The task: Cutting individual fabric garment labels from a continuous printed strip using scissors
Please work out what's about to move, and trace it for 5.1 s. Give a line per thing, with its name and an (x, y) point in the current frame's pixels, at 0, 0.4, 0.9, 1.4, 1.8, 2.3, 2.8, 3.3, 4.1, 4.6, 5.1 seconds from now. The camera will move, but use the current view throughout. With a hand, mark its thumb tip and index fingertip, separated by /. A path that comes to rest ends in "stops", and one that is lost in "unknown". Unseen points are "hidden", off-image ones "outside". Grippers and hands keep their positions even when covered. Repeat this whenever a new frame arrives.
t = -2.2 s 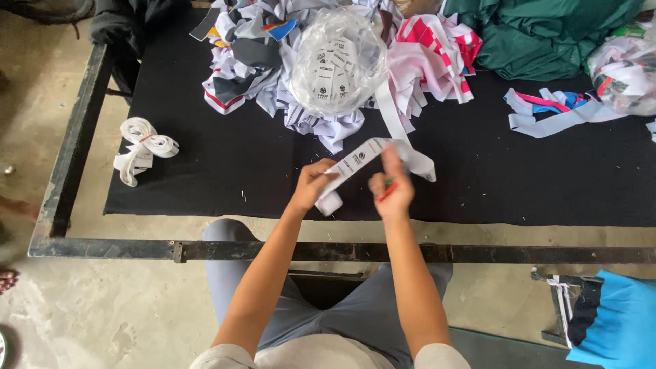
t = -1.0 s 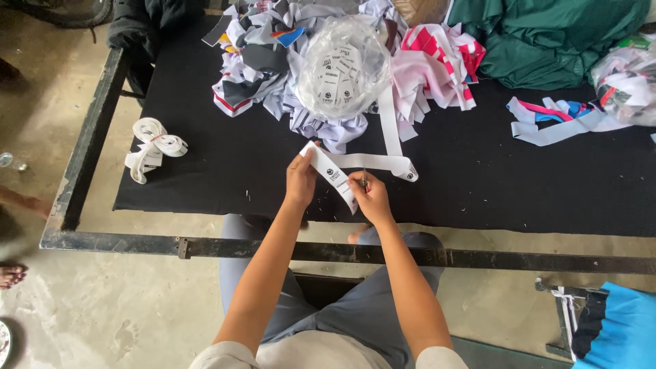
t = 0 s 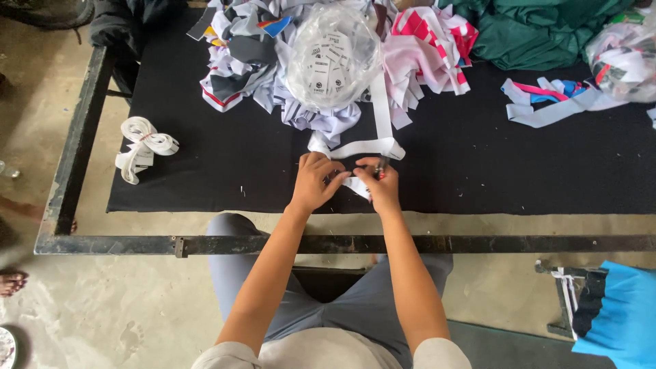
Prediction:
white printed label strip: (354, 157) (360, 151) (361, 152) (353, 171) (351, 166) (353, 168) (349, 174) stops
small red and green thread snips: (378, 171) (385, 179) (386, 167) (381, 146) (367, 164) (381, 156) (362, 154) (369, 170) (363, 174) stops
left hand: (350, 174)/(344, 171) (339, 163)/(335, 170) (347, 171)/(346, 173) (338, 165)/(332, 140) (333, 164)/(343, 152) (347, 174)/(353, 162) (333, 164)/(329, 141) (334, 171)/(331, 148) (344, 178)/(343, 151) stops
right hand: (353, 171)/(358, 164) (392, 155)/(374, 149) (359, 168)/(363, 155) (371, 142)/(361, 139) (350, 158)/(347, 157) (366, 155)/(366, 145) (362, 156)/(361, 150) (354, 158)/(359, 170) (348, 162)/(353, 176) stops

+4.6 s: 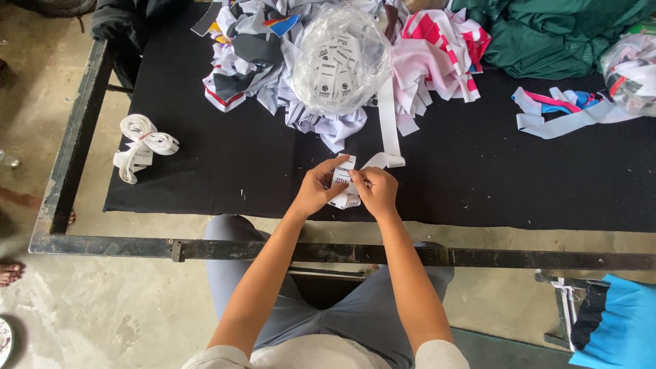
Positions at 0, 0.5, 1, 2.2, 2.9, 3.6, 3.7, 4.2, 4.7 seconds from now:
small red and green thread snips: (366, 182) (366, 182) (366, 183) (365, 182) (363, 182) (366, 182) (362, 179) (376, 175) (384, 149)
single white garment label: hidden hidden hidden hidden hidden (342, 163) (343, 162) (345, 158) (356, 119)
right hand: (351, 170)/(355, 183) (350, 171)/(355, 183) (349, 170)/(356, 182) (348, 170)/(355, 183) (348, 171)/(356, 184) (368, 171)/(360, 154) (360, 177)/(358, 151) (351, 182)/(354, 154) (355, 146)/(364, 117)

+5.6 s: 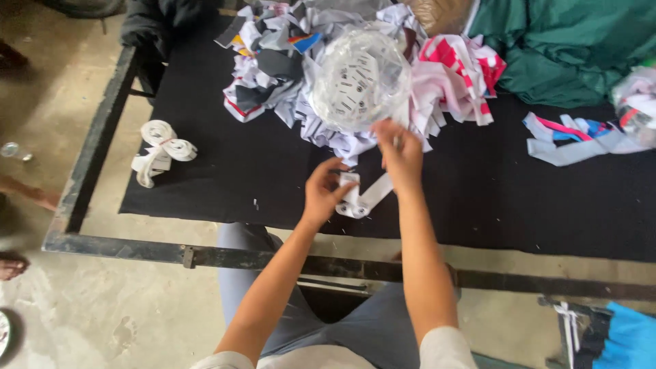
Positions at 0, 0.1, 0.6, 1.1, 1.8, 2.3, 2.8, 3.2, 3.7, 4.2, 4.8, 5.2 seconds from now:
white printed label strip: (373, 193) (366, 200) (374, 197) (384, 192) (377, 187) (373, 190) (374, 185) (372, 181) (373, 180) (379, 181) (368, 180) (358, 186)
small red and green thread snips: (397, 142) (396, 154) (392, 203) (392, 206) (391, 210) (402, 202) (377, 205) (368, 206) (356, 220) (395, 213) (380, 215) (379, 207)
left hand: (355, 184)/(342, 159) (352, 181)/(336, 156) (369, 207)/(358, 173) (371, 208)/(370, 183) (356, 203)/(357, 184) (350, 187)/(344, 188) (355, 188)/(345, 172) (354, 186)/(346, 172) (349, 180)/(343, 176) (352, 184)/(349, 181) (358, 192)/(360, 185) (317, 165)/(316, 166)
right hand: (379, 130)/(377, 129) (377, 170)/(366, 164) (369, 190)/(373, 189) (380, 191)/(376, 184) (384, 210)/(390, 215) (379, 202)/(379, 203) (365, 200)/(359, 195) (361, 202)/(375, 172) (350, 209)/(355, 180) (385, 198)/(406, 177) (361, 202)/(356, 202) (361, 201)/(368, 187)

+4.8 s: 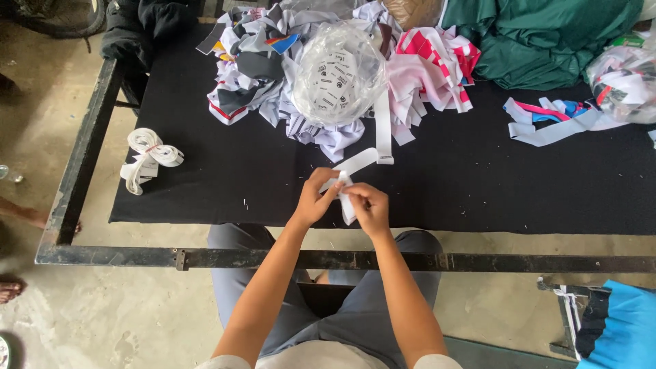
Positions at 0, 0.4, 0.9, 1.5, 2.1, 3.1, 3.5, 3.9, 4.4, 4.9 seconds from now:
white printed label strip: (352, 169) (344, 177) (354, 180) (361, 177) (369, 164) (374, 168) (365, 146) (369, 163) stops
small red and green thread snips: (366, 203) (365, 196) (338, 214) (341, 211) (397, 201) (349, 203) (391, 198) (336, 213) (345, 208) (358, 202)
left hand: (343, 182)/(344, 176) (301, 159)/(301, 160) (301, 160)/(300, 160) (327, 167)/(325, 168) (297, 158)/(297, 161) (340, 178)/(337, 177) (311, 162)/(312, 164) (322, 165)/(322, 167) (338, 177)/(335, 175) (334, 177)/(333, 175)
right hand: (347, 192)/(341, 192) (347, 191)/(354, 177) (334, 200)/(326, 183) (335, 198)/(338, 171) (400, 179)/(431, 170) (336, 197)/(341, 168) (386, 180)/(401, 159) (326, 207)/(328, 176) (334, 200)/(339, 171) (349, 193)/(360, 165)

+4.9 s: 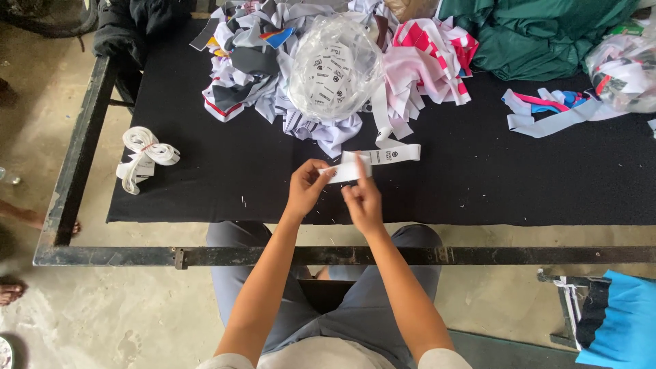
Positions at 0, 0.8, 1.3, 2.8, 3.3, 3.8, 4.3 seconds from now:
white printed label strip: (369, 159) (369, 158) (367, 159) (370, 167) (361, 162) (353, 164) (358, 159)
small red and green thread snips: (357, 197) (410, 191) (419, 194) (404, 191) (344, 204) (354, 197) (362, 191)
left hand: (332, 172)/(330, 171) (287, 152)/(288, 151) (267, 153)/(268, 152) (333, 175)/(331, 174) (329, 172)/(330, 172) (334, 175)/(334, 163) (335, 177)/(342, 163)
right hand: (347, 188)/(357, 159) (403, 175)/(435, 159) (412, 178)/(449, 166) (395, 177)/(432, 158) (342, 193)/(338, 169) (349, 188)/(344, 169) (352, 184)/(363, 158)

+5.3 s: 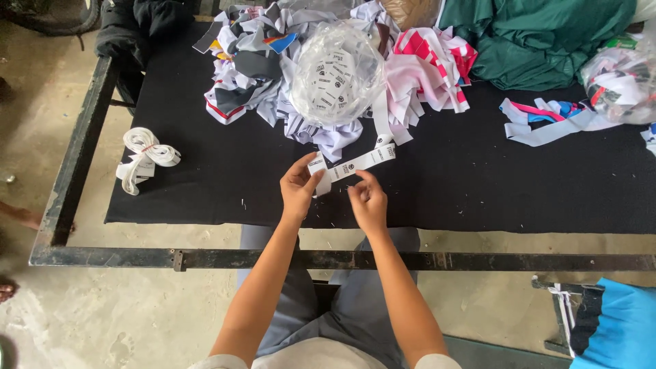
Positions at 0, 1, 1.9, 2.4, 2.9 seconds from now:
left hand: (323, 173)/(313, 155) (323, 171)/(317, 155) (314, 168)/(306, 157) (310, 154)/(299, 138) (319, 163)/(310, 141)
right hand: (352, 190)/(356, 175) (337, 190)/(339, 187) (341, 193)/(343, 190) stops

